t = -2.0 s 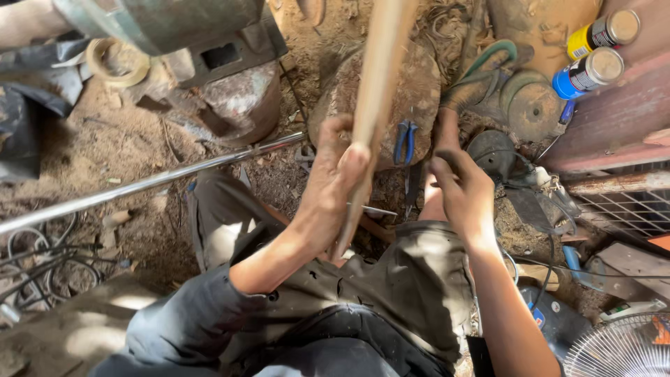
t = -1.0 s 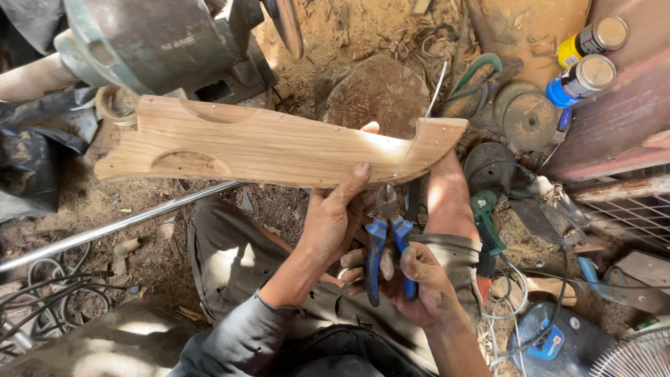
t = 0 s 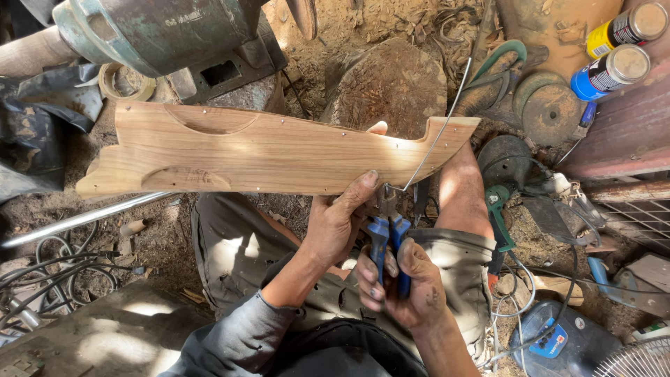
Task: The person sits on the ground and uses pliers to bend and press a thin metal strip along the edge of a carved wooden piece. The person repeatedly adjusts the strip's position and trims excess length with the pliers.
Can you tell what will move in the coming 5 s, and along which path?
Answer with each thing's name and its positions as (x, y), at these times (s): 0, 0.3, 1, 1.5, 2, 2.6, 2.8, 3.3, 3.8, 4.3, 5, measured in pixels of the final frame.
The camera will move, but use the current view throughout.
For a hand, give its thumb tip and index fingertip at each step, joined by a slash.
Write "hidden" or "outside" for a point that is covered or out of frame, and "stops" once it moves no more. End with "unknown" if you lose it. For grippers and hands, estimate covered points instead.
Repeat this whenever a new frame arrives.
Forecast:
carved wooden sheath: (274, 154) (261, 150) (339, 125) (345, 148) (345, 152) (390, 169) (389, 168) (383, 193) (403, 191) (402, 192) (424, 212)
blue-handled pliers: (388, 235) (380, 226) (391, 227) (397, 174) (397, 135) stops
thin metal wire: (444, 128) (427, 122) (402, 135) hidden hidden hidden hidden (424, 191) (426, 227) (441, 211) hidden
left hand: (370, 179)/(373, 162) (360, 173)/(364, 153) (336, 197)/(361, 173) (343, 197)/(357, 190) (341, 202)/(353, 192) (366, 251)/(378, 232) (372, 246)/(381, 221) (366, 245)/(388, 217) (376, 278)/(397, 243) (373, 281)/(394, 247) (398, 313)/(394, 276)
right hand: (415, 242)/(394, 271) (404, 233)/(368, 244) (409, 227)/(395, 252) (388, 187)/(395, 195) (377, 181)/(378, 153) (395, 250)/(382, 229) (390, 252)/(392, 227) (419, 225)/(407, 214) (436, 237)/(412, 227) (446, 242)/(435, 221) (425, 241)/(421, 227)

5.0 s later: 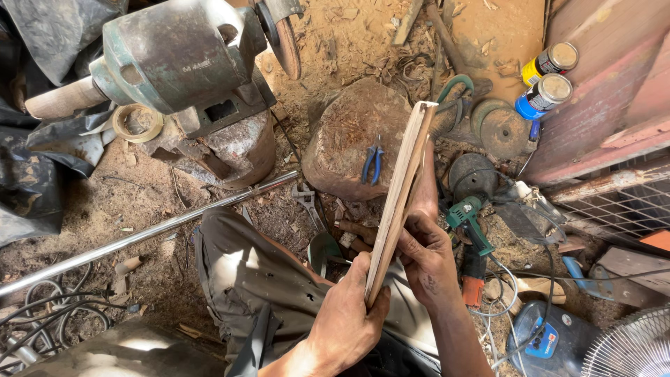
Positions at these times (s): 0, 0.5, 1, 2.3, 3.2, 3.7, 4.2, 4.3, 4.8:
carved wooden sheath: (398, 204) (394, 214) (350, 196) (366, 186) (390, 214) (367, 196) (376, 203) (373, 195) (376, 200)
thin metal wire: hidden hidden (418, 225) (359, 250) (366, 257) (370, 261) (376, 264) (373, 261) (383, 269)
left hand: (386, 293)/(379, 261) (382, 300)/(377, 261) (362, 266)/(368, 227) (332, 219)/(351, 197) (358, 238)/(378, 223) (340, 228)/(355, 207) (343, 227)/(362, 211) (342, 230)/(359, 209) (351, 238)/(360, 212)
right hand: (402, 232)/(398, 222) (402, 238)/(399, 226) (426, 226)/(425, 222) (378, 276)/(372, 252) (379, 274)/(371, 262) (398, 275)/(382, 289) (399, 283)/(392, 272) (397, 286)/(384, 292) (397, 283)/(388, 267)

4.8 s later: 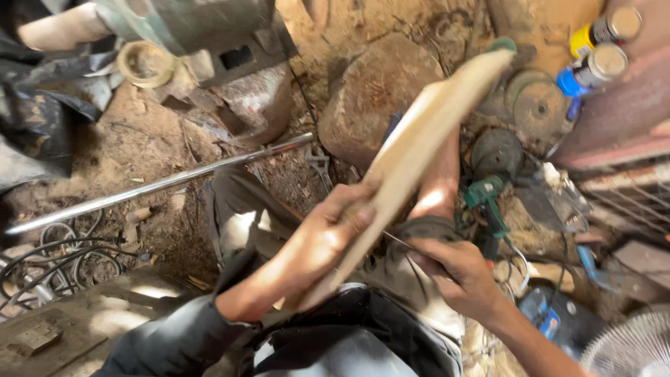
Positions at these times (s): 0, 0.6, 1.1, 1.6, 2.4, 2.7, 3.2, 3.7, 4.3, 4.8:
carved wooden sheath: (403, 168) (425, 156) (396, 163) (408, 177) (418, 179) (410, 191) (407, 187) (385, 148) (268, 104) (301, 113)
blue-handled pliers: (393, 124) (393, 124) (393, 124) (393, 124) (393, 124) (393, 124) (393, 124) (395, 127) (397, 131) (412, 181)
thin metal wire: (400, 241) (397, 247) (392, 227) (386, 239) (393, 246) (398, 251) (397, 248) (380, 217) (355, 108) (363, 133)
left hand: (373, 205)/(382, 180) (376, 203)/(388, 180) (369, 193)/(377, 176) (374, 204)/(388, 189) (378, 217)/(387, 198) (381, 218)/(390, 199) (373, 212)/(385, 197) (358, 183)/(361, 164) (330, 117)/(331, 109) (341, 113)/(340, 115)
right hand: (413, 257)/(406, 240) (407, 280)/(404, 255) (412, 254)/(406, 229) (397, 252)/(396, 241) (400, 258)/(394, 260) (405, 264)/(405, 258) (406, 258)/(401, 251) (408, 231)/(400, 209) (382, 146)/(409, 138) (426, 193)/(408, 207)

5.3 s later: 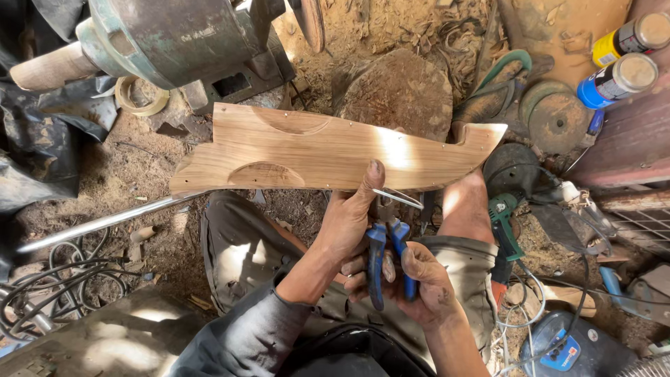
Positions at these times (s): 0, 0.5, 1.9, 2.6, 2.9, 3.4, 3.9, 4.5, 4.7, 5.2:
carved wooden sheath: (330, 154) (332, 156) (344, 147) (362, 176) (408, 209) (405, 266) (397, 273) (410, 283) (405, 286) (402, 286)
blue-handled pliers: (388, 246) (390, 236) (386, 216) (404, 155) stops
thin metal wire: (400, 198) (406, 203) (400, 164) (414, 242) (427, 248) (462, 262) (448, 262) (456, 257) (453, 251) (601, 285)
left hand: (373, 170)/(375, 163) (372, 169)/(378, 168) (350, 193)/(371, 170) (371, 215)/(373, 201) (399, 261)/(407, 211) (403, 250)/(433, 211) (399, 259)/(438, 215) (415, 281)/(447, 236) (414, 279)/(440, 233) (410, 283)/(435, 243)
right hand: (414, 255)/(386, 274) (418, 238)/(394, 262) (382, 221)/(379, 228) (415, 240)/(396, 207) (417, 243)/(410, 230) (483, 305)/(468, 284) (462, 298)/(460, 273) (468, 284)/(464, 265) (488, 287)/(472, 268) (465, 277)/(458, 267)

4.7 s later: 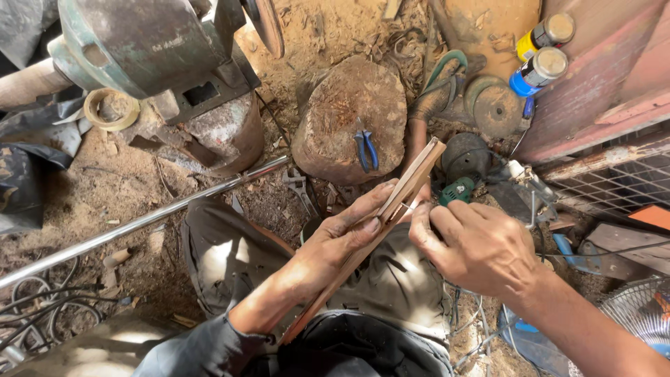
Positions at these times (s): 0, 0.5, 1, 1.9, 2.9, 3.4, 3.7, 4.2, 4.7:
carved wooden sheath: (372, 236) (369, 236) (379, 225) (419, 210) (335, 164) (334, 155) (339, 148) (379, 72) (328, 71)
thin metal wire: (410, 207) (522, 210) (511, 210) hidden (300, 146) (300, 125) (294, 128) (410, 207) (523, 118)
left hand: (377, 224)/(396, 189) (375, 230)/(392, 197) (379, 234)/(396, 200) (394, 258)/(403, 229) (301, 174)/(333, 175) (297, 161)/(323, 165) (291, 159)/(329, 160) (382, 178)/(361, 124) (398, 160)/(404, 165)
right hand: (442, 234)/(426, 217) (422, 228)/(415, 219) (419, 235)/(415, 219) (440, 237)/(428, 224) (444, 118)/(451, 111) (369, 158)/(368, 149) (364, 159)/(364, 147) (403, 135)/(378, 113) (393, 181)/(380, 172)

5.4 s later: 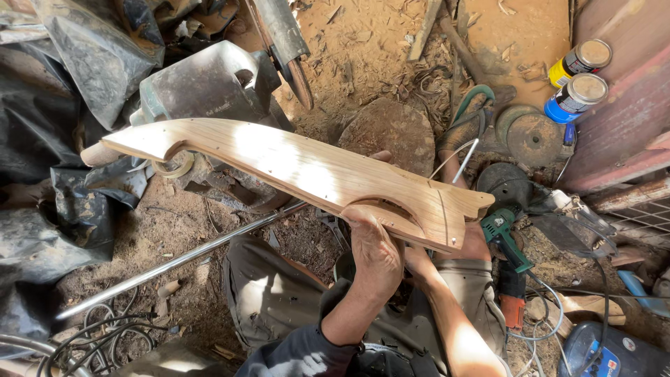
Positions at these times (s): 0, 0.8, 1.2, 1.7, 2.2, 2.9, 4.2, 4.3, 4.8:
carved wooden sheath: (309, 173) (341, 146) (383, 164) (398, 172) (416, 176) (427, 185) (377, 200) (363, 201) (329, 201)
blue-handled pliers: hidden (429, 212) (454, 259) (437, 292) (416, 324) (405, 328) (407, 285) (410, 261) (393, 176)
thin metal wire: (459, 154) (453, 245) (414, 197) (451, 225) (428, 240) (418, 276) (396, 275) hidden hidden
left hand: (360, 222)/(376, 194) (349, 185)/(385, 168) (360, 162)/(408, 168) (360, 168)/(407, 179) (361, 168)/(430, 180) (367, 183)/(431, 196) (338, 196)/(395, 212) (323, 194)/(376, 204) (307, 216)/(334, 215)
right hand: (388, 241)/(389, 232) (425, 221)/(421, 215) (454, 283)/(456, 272) (430, 315)/(438, 294) (453, 339)/(440, 366) (435, 328)/(413, 354) (417, 275)/(403, 294) (411, 254)/(406, 268) (388, 195)/(402, 185)

